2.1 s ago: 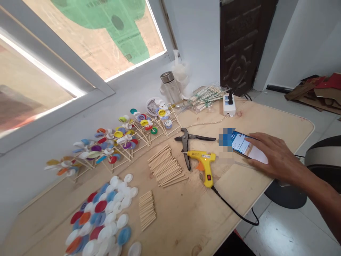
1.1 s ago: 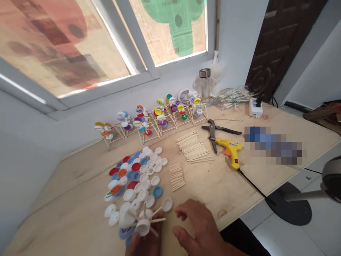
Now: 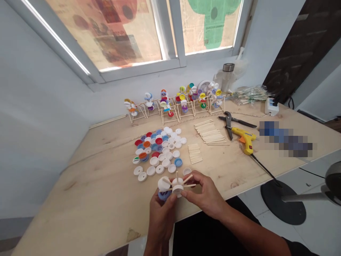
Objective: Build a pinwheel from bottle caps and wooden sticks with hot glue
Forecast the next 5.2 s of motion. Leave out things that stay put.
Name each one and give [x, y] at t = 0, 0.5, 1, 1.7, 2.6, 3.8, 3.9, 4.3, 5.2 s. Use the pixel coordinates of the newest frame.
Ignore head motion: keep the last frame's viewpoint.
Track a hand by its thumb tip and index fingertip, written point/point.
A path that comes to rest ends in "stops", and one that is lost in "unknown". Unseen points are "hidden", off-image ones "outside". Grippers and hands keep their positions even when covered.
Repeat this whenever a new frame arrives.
bottle-cap pinwheel with wooden spokes: [177, 187] [175, 189] [175, 190] [174, 189] [172, 187] [167, 188] stops
left hand: [175, 193]/[171, 182] [174, 192]/[171, 188] [173, 193]/[169, 186] [171, 190]/[167, 184] [170, 188]/[165, 183] [167, 187]/[160, 185] [168, 187]/[161, 184] [167, 189]/[160, 186] [172, 187]/[163, 185]
right hand: [180, 193]/[181, 186] [197, 189]/[194, 178] [288, 158]/[289, 148] [249, 141]/[246, 133] [309, 145]/[309, 136] [315, 159]/[311, 145] [314, 159]/[310, 146] [303, 151]/[297, 142] [319, 151]/[312, 140]

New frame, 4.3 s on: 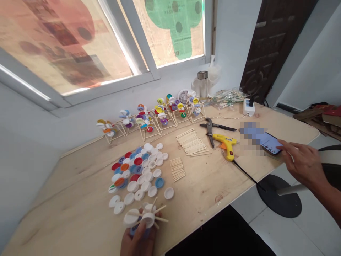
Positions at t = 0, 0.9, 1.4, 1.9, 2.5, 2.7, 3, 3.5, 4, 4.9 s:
left hand: [144, 220]/[139, 216] [149, 218]/[141, 217] [150, 214]/[143, 210] [147, 214]/[143, 213] [146, 216]/[141, 215] [148, 217]/[141, 215] [145, 221]/[141, 219] [143, 220]/[141, 216] [148, 216]/[145, 213] [141, 218]/[143, 213]
right hand: [280, 150]/[274, 141] [294, 148]/[287, 137] [278, 137]/[271, 127] [270, 136]/[265, 127] [252, 172]/[244, 163] [216, 196]/[207, 186] [189, 203]/[179, 197] [175, 207]/[175, 215] [190, 217]/[194, 229] [270, 181]/[263, 173]

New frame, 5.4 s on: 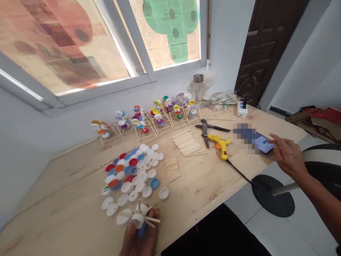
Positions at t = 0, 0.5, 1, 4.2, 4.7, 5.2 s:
right hand: [274, 145]/[269, 135] [274, 145]/[267, 133] [273, 145]/[266, 136] [267, 138]/[258, 129] [266, 137]/[259, 127] [254, 168]/[247, 158]

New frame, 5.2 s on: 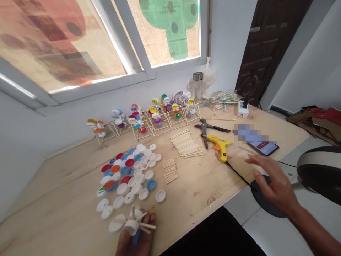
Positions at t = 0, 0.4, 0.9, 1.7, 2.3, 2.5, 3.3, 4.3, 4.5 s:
bottle-cap pinwheel with wooden spokes: [132, 225] [138, 223] [141, 228] [144, 224] [149, 214] [150, 212] stops
left hand: [127, 224]/[133, 219] [133, 225]/[135, 219] [137, 232]/[141, 219] [139, 229]/[143, 212] [145, 221]/[146, 208] [148, 220]/[148, 207] [150, 219]/[150, 209] stops
right hand: [255, 172]/[248, 162] [180, 239]/[171, 219] [142, 253]/[147, 232] [147, 241]/[147, 224] [144, 230]/[153, 210] [144, 229]/[153, 210] [154, 219]/[159, 206] [152, 218]/[157, 206] [152, 217]/[156, 205]

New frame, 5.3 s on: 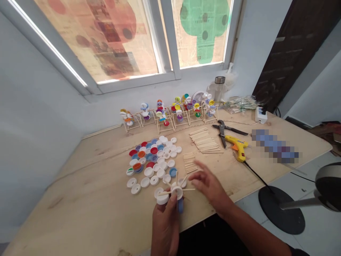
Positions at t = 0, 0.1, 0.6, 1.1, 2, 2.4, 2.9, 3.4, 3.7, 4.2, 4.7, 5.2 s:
bottle-cap pinwheel with wooden spokes: [176, 191] [173, 192] [177, 192] [177, 198] [171, 208] [170, 208] [165, 203] [151, 206] [145, 197] [159, 200] [161, 199] [163, 200]
long wooden stick: hidden hidden hidden hidden hidden hidden hidden hidden hidden hidden [208, 156] [201, 171]
white bottle cap: [183, 183] [183, 183] [183, 183] [183, 183] [183, 183] [183, 183] [183, 183] [180, 182] [170, 183] stops
left hand: [176, 194]/[172, 190] [174, 194]/[170, 189] [175, 196]/[172, 191] [160, 203]/[171, 199] [169, 212]/[165, 212] [168, 214]/[167, 202] [160, 210]/[161, 198] [144, 212]/[146, 201] [138, 206]/[141, 194] [150, 206]/[153, 195] [154, 205]/[158, 195] [156, 206]/[159, 195]
right hand: [196, 177]/[199, 162] [221, 163]/[229, 150] [182, 195]/[181, 188] [180, 198]/[181, 196] [173, 207]/[169, 194] [171, 204]/[168, 192] [200, 169]/[199, 166] [187, 186]/[185, 186] [184, 185]/[181, 183] [216, 154]/[215, 153] [214, 154]/[216, 156] [207, 171]/[208, 173]

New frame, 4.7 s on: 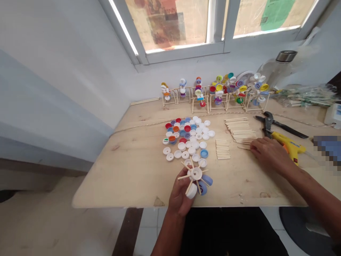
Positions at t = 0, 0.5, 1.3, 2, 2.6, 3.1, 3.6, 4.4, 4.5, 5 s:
bottle-cap pinwheel with wooden spokes: [196, 174] [198, 175] [201, 177] [201, 180] [207, 180] [209, 180] [210, 179] [208, 183] stops
long wooden stick: [244, 149] [237, 162] [215, 179] [213, 180] [216, 179] [216, 180] [210, 178] [208, 183] [208, 183] [205, 182]
left hand: [190, 177]/[193, 169] [192, 178]/[193, 169] [198, 181]/[198, 169] [199, 184]/[199, 171] [205, 187]/[204, 172] [208, 187]/[207, 173] [201, 183]/[199, 173] [192, 184]/[200, 180] [191, 184]/[199, 180] [190, 183]/[192, 178]
right hand: [253, 149]/[255, 152] [245, 164]/[244, 166] [223, 180]/[225, 187] [219, 180]/[220, 185] [217, 180]/[215, 179] [218, 183]/[219, 190] [218, 182]/[218, 188] [217, 188]/[216, 192] [218, 189]/[216, 193] [217, 187]/[217, 195]

